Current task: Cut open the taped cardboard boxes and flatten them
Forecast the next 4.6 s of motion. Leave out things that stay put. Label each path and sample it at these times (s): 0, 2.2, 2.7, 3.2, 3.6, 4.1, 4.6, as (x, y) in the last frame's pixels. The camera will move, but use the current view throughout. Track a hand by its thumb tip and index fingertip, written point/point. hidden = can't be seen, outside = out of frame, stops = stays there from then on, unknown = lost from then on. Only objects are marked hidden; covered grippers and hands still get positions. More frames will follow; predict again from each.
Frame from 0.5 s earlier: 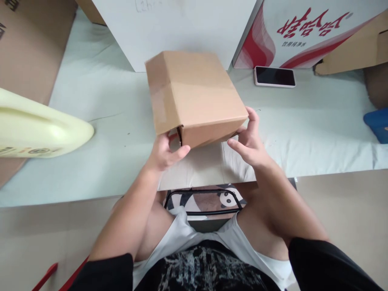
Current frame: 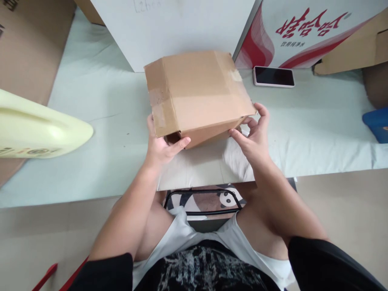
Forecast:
brown cardboard box: (199, 97) (208, 172) (204, 160) (207, 162) (209, 158) (204, 156) (187, 112)
right hand: (230, 130)/(253, 106) (239, 149)/(239, 132) (241, 140)/(247, 144) (241, 135)/(252, 144) (249, 122)/(242, 128) (240, 128)/(235, 124) (267, 110)/(246, 121)

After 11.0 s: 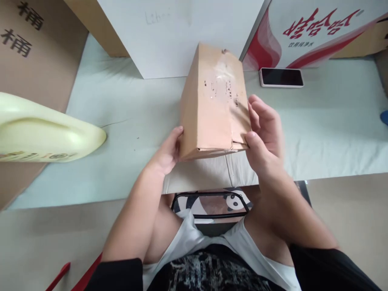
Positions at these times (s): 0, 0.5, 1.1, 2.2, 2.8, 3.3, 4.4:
brown cardboard box: (213, 103) (215, 129) (214, 139) (229, 161) (224, 161) stops
white utility knife: (235, 132) (235, 132) (235, 132) (294, 151) (267, 162) (275, 167) (270, 165)
right hand: (244, 133)/(248, 102) (249, 144)/(237, 146) (253, 136)/(252, 128) (250, 139)/(246, 133) (232, 147)/(239, 143) (233, 149)/(241, 146) (234, 147)/(238, 143)

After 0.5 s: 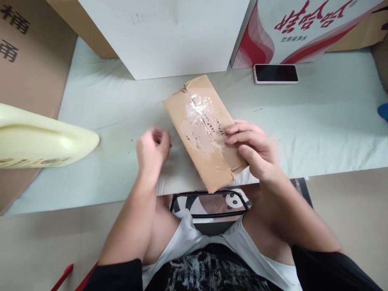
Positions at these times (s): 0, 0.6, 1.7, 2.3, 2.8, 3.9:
brown cardboard box: (205, 131) (203, 141) (218, 164) (213, 163) stops
white utility knife: (227, 133) (227, 133) (278, 153) (254, 164) (262, 169) (258, 167)
right hand: (239, 145)/(227, 147) (247, 135)/(247, 127) (234, 142)/(233, 134) (220, 149)/(227, 144) (222, 150)/(230, 147) (224, 148)/(227, 144)

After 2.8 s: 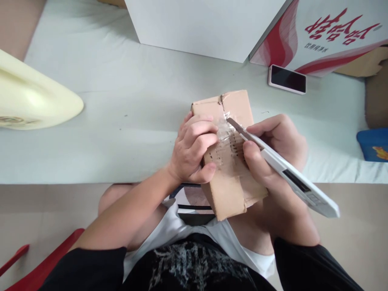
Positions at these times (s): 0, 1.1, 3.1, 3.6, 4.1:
brown cardboard box: (229, 155) (228, 156) (212, 122) (191, 104) (199, 103)
white utility knife: (284, 168) (276, 167) (307, 118) (275, 120) (275, 120)
left hand: (215, 167)/(220, 143) (216, 168)/(220, 145) (188, 138)/(184, 117) unknown
right hand: (240, 143)/(250, 141) (239, 141)/(245, 138) (272, 123)/(283, 115) (240, 134)/(233, 128) (236, 141)/(224, 127)

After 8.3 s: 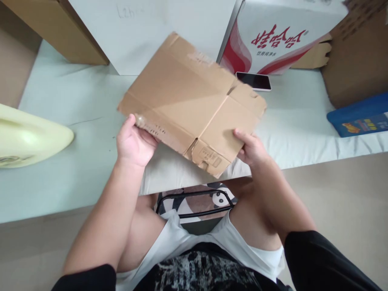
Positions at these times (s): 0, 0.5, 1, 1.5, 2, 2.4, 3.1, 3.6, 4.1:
brown cardboard box: (194, 105) (371, 104) hidden hidden hidden hidden hidden hidden hidden
brown cardboard box: (64, 32) (64, 32) (64, 32) (64, 32) (64, 32) (36, 5) (91, 90) (172, 124) (175, 120)
left hand: (135, 112)/(142, 113) (144, 119)/(146, 120) (139, 118)/(144, 119) (125, 118)/(132, 122) (89, 119)/(102, 125) (86, 123)/(96, 132) (4, 128)/(14, 120) (94, 101)/(118, 110) (109, 104)/(124, 110)
right hand: (235, 128)/(233, 131) (359, 152)/(387, 158) (311, 101)/(318, 96) (216, 104)/(214, 102) (48, 55)/(30, 45) (67, 54)/(65, 46) (139, 134)/(145, 142) (206, 166)/(204, 144) (215, 162)/(206, 149)

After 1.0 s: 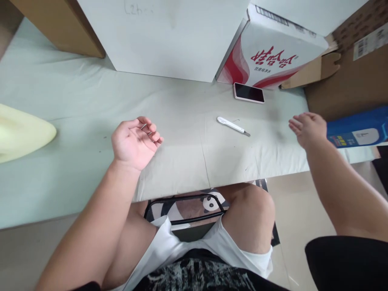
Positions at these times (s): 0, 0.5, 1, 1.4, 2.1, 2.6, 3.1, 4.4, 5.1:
brown cardboard box: (64, 28) (64, 28) (64, 28) outside (92, 86) (176, 130) (178, 126) (179, 142) (177, 116)
left hand: (139, 120)/(144, 121) (125, 120)/(132, 124) (85, 119)/(99, 125) (81, 123)/(91, 133) outside (93, 99)/(121, 112) (110, 104)/(128, 112) (142, 144)/(146, 117) (126, 117)/(152, 123)
right hand: (298, 117)/(304, 113) (217, 113)/(215, 110) (35, 41)/(13, 27) (59, 42)/(56, 33) (140, 138)/(145, 146) (208, 174)/(206, 152) (217, 170)/(208, 156) (216, 136)/(205, 143) (211, 157)/(212, 127)

